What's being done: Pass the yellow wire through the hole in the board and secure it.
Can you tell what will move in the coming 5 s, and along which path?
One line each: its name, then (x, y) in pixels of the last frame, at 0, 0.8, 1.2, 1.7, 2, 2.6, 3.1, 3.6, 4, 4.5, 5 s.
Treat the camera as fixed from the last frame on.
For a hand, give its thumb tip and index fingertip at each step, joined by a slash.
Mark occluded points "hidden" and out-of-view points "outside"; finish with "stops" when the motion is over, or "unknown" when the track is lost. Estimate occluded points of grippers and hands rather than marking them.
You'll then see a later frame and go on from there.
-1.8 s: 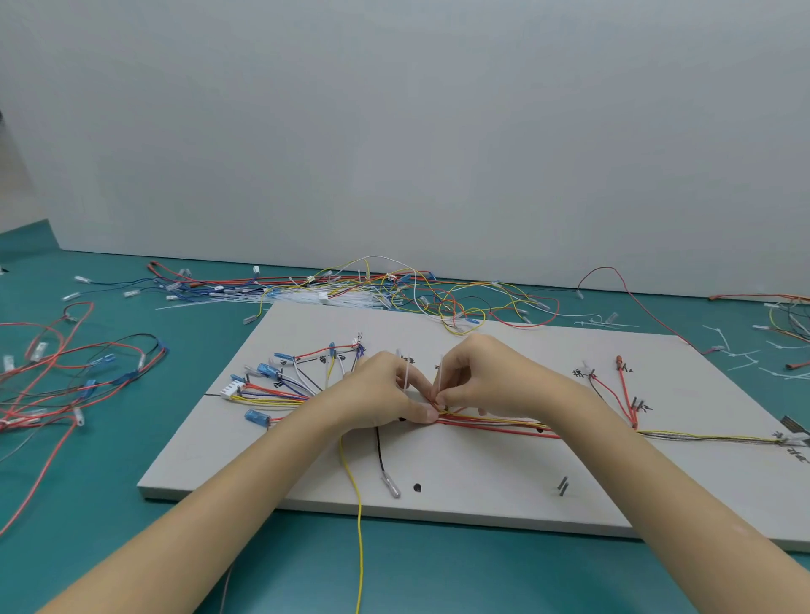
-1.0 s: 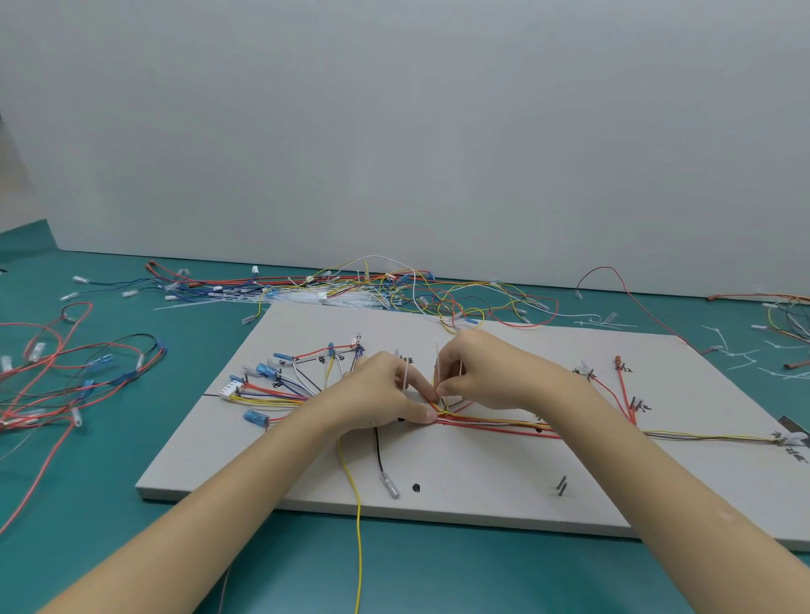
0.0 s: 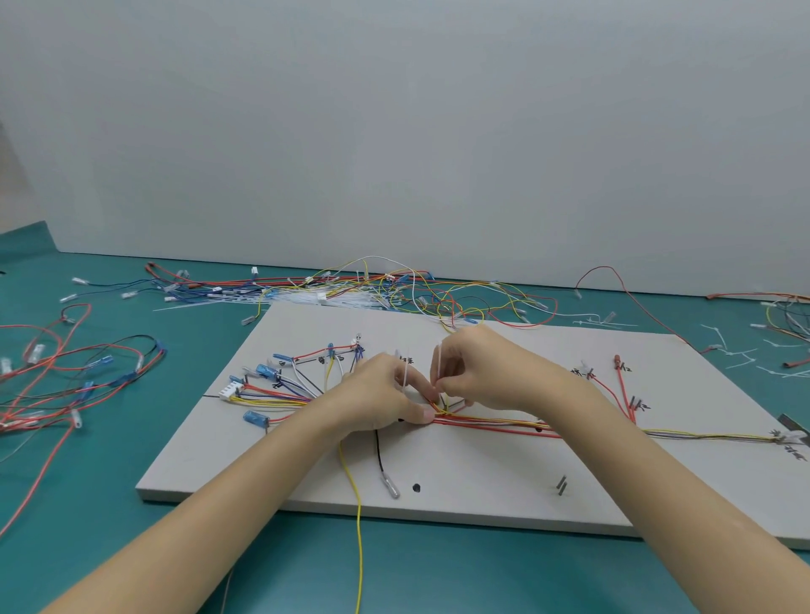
white zip tie: (439, 363) (422, 378) (428, 379) (432, 375) (434, 377) (457, 378) (449, 378) (440, 378) (434, 378) stops
left hand: (438, 411)/(438, 400) (428, 416)/(432, 401) (431, 415)/(435, 402) (434, 414)/(439, 397) (436, 414)/(441, 399) (450, 389)/(439, 410) (446, 411)/(444, 417) (441, 394)/(445, 401) (439, 392)/(445, 398) (433, 389)/(439, 396) (445, 392)/(445, 390)
right hand: (444, 380)/(437, 385) (437, 382)/(436, 391) (436, 381)/(442, 390) (445, 385)/(438, 392) (445, 394)/(438, 395) (447, 397)/(446, 402) (457, 402)/(441, 408) (489, 402)/(466, 394) (470, 405)/(456, 398) (467, 395)/(466, 397) (462, 393)/(466, 398)

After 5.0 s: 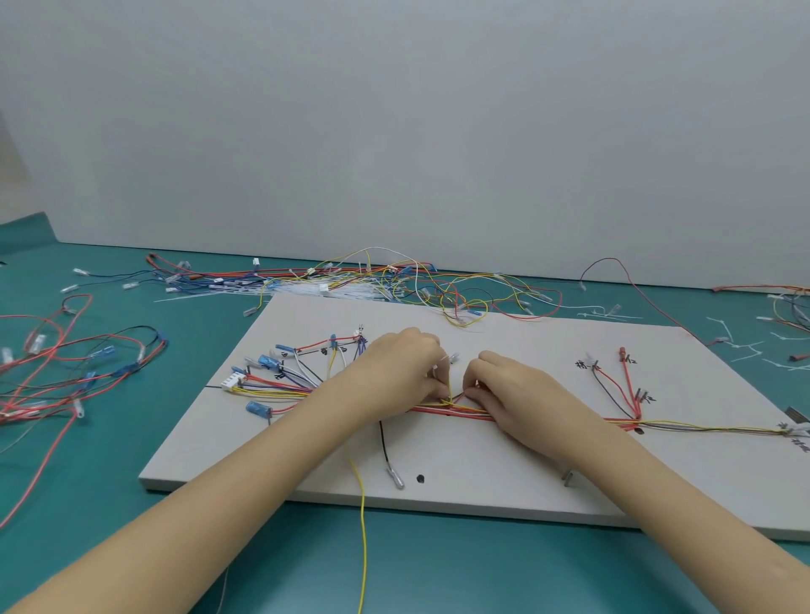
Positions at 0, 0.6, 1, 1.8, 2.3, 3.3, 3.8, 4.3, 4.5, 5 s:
white zip tie: (435, 371) (428, 363) (428, 364) (436, 371) (429, 370) (433, 374) (450, 388) stops
right hand: (467, 384)/(470, 389) (459, 412)/(451, 407) (460, 413)/(451, 406) (463, 401)/(459, 400) (473, 406)/(480, 417) (479, 404)/(480, 412) (465, 389)/(467, 390) (449, 378)/(445, 392) (446, 380)/(441, 392) (454, 389)/(450, 390)

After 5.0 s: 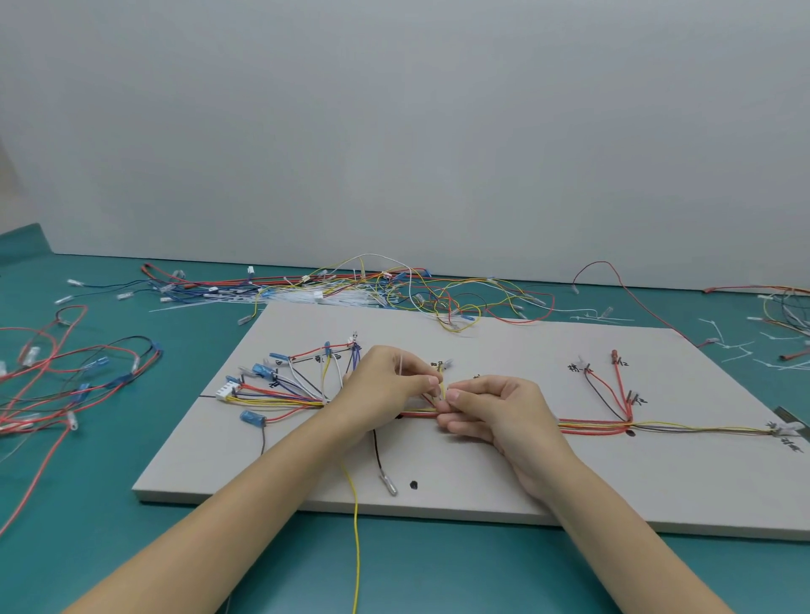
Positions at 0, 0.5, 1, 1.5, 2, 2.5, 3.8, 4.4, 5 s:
left hand: (434, 381)/(439, 387) (435, 385)/(441, 381) (433, 393)/(439, 384) (435, 381)/(442, 384) (436, 387)/(442, 396) (439, 387)/(437, 391) (457, 370)/(437, 390) (449, 372)/(440, 385) (435, 357)/(433, 372)
right hand: (447, 395)/(443, 396) (443, 397)/(442, 401) (444, 396)/(442, 400) (445, 394)/(441, 394) (445, 390)/(455, 383) (439, 390)/(442, 392) (453, 404)/(454, 411) stops

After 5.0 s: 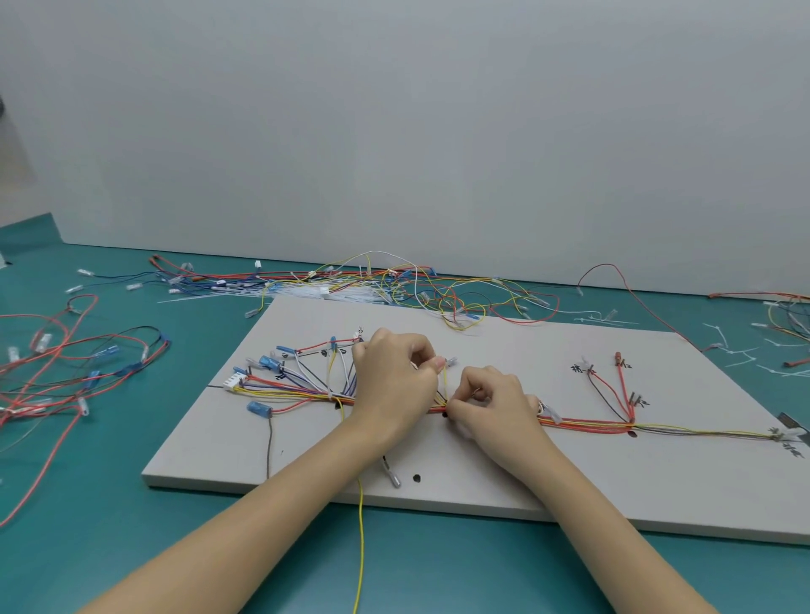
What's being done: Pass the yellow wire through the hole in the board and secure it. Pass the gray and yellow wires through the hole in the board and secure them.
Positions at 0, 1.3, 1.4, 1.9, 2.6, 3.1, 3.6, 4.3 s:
white zip tie: hidden hidden hidden hidden (284, 233) (440, 345) (482, 396) hidden
long yellow wire: (362, 498) (362, 498) (362, 498) (362, 498) (362, 498) (362, 498) (362, 498) (401, 481)
long gray wire: (268, 456) (268, 456) (268, 456) (268, 456) (268, 456) (268, 456) (268, 456) (391, 485)
left hand: (440, 354)/(438, 368) (306, 294)/(294, 308) (302, 292)/(292, 308) (295, 292)/(295, 299) (285, 259)/(284, 255) (427, 372)/(422, 358) (257, 391)/(318, 435) (369, 433)/(384, 434)
right hand: (453, 402)/(461, 410) (455, 400)/(458, 409) (455, 400)/(458, 408) (455, 398)/(457, 407) (452, 398)/(454, 406) (448, 319)/(434, 311) (467, 341)/(442, 333) (484, 351)/(455, 349)

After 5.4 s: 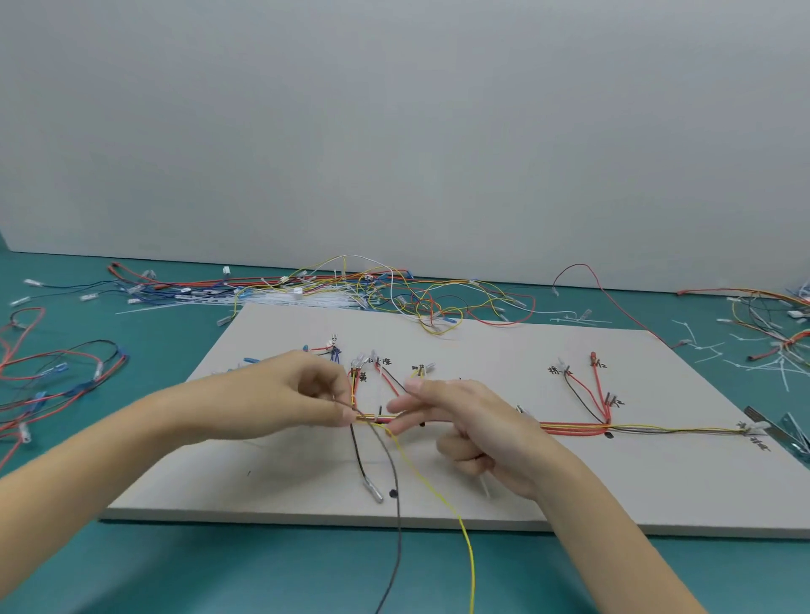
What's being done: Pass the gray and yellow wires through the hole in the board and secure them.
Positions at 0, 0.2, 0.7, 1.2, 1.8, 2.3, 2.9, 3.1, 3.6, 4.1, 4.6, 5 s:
white zip tie: (483, 481) (487, 459) (495, 404) (526, 405) (545, 415) (562, 435) (564, 438) (567, 441) (586, 439) (582, 438) (584, 429) (510, 410)
long yellow wire: (418, 472) (427, 467) (397, 389) (396, 424) (432, 438) (430, 457) (417, 457) (418, 459) (415, 475) (414, 478) stops
long gray wire: (395, 475) (420, 464) (397, 376) (396, 415) (432, 434) (430, 457) (418, 456) (418, 460) (416, 479) (414, 490) (418, 482) (418, 484)
left hand: (364, 422)/(345, 425) (383, 399)/(369, 419) (337, 389)/(321, 414) (303, 425)/(320, 435) (406, 442)/(412, 427) (387, 447)/(382, 461) (354, 448)/(345, 459) (354, 452)/(356, 456) (342, 468)/(352, 468) (338, 465)/(379, 477) (369, 479)/(369, 481) (366, 475)/(355, 488)
right hand: (405, 378)/(391, 412) (372, 395)/(362, 436) (462, 381)/(451, 408) (491, 427)/(486, 445) (511, 449)/(506, 454) (529, 473)/(526, 479) (531, 474)/(538, 482) (535, 477)/(540, 484) (548, 497)/(546, 482) (543, 497)/(545, 480) (535, 459)/(536, 448) (505, 381)/(485, 388)

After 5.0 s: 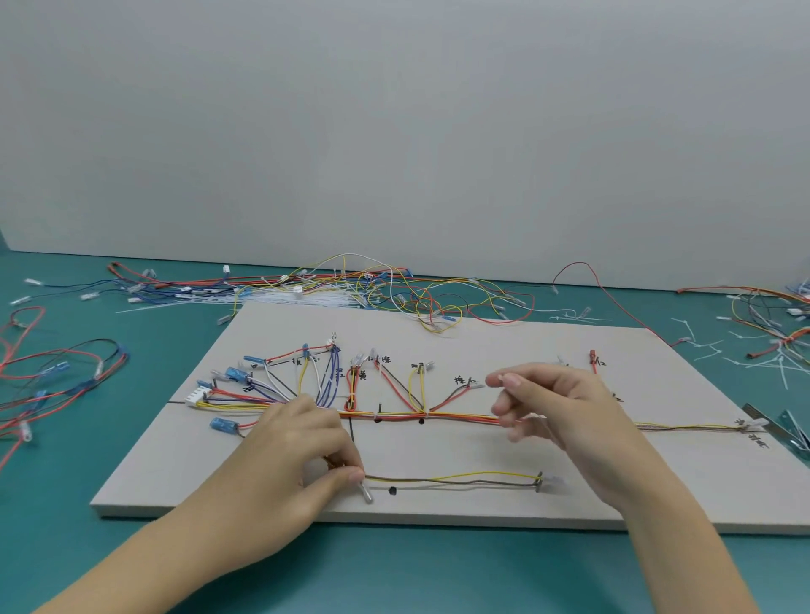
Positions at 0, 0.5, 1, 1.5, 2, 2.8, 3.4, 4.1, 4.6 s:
white zip tie: (509, 408) (453, 404) (406, 461) (404, 439) (394, 470) (395, 462) (391, 480) (392, 480) (396, 485)
long yellow wire: (418, 479) (417, 478) (414, 486) (413, 470) (411, 473) (415, 488) (407, 491) (411, 492) (413, 495)
left hand: (365, 472)/(354, 485) (359, 466)/(358, 480) (361, 476)/(393, 480) (363, 463)/(391, 465) (361, 471)/(394, 473) (405, 476)/(391, 494) (399, 472)/(396, 484) (398, 474)/(389, 489) (399, 483)/(384, 492)
right hand: (503, 379)/(483, 386) (446, 371)/(437, 373) (405, 406)/(405, 406) (404, 388)/(406, 388) (392, 413)/(393, 414) (384, 432)/(384, 436) (380, 459)/(380, 463) (384, 454)/(384, 469) (386, 465)/(389, 472)

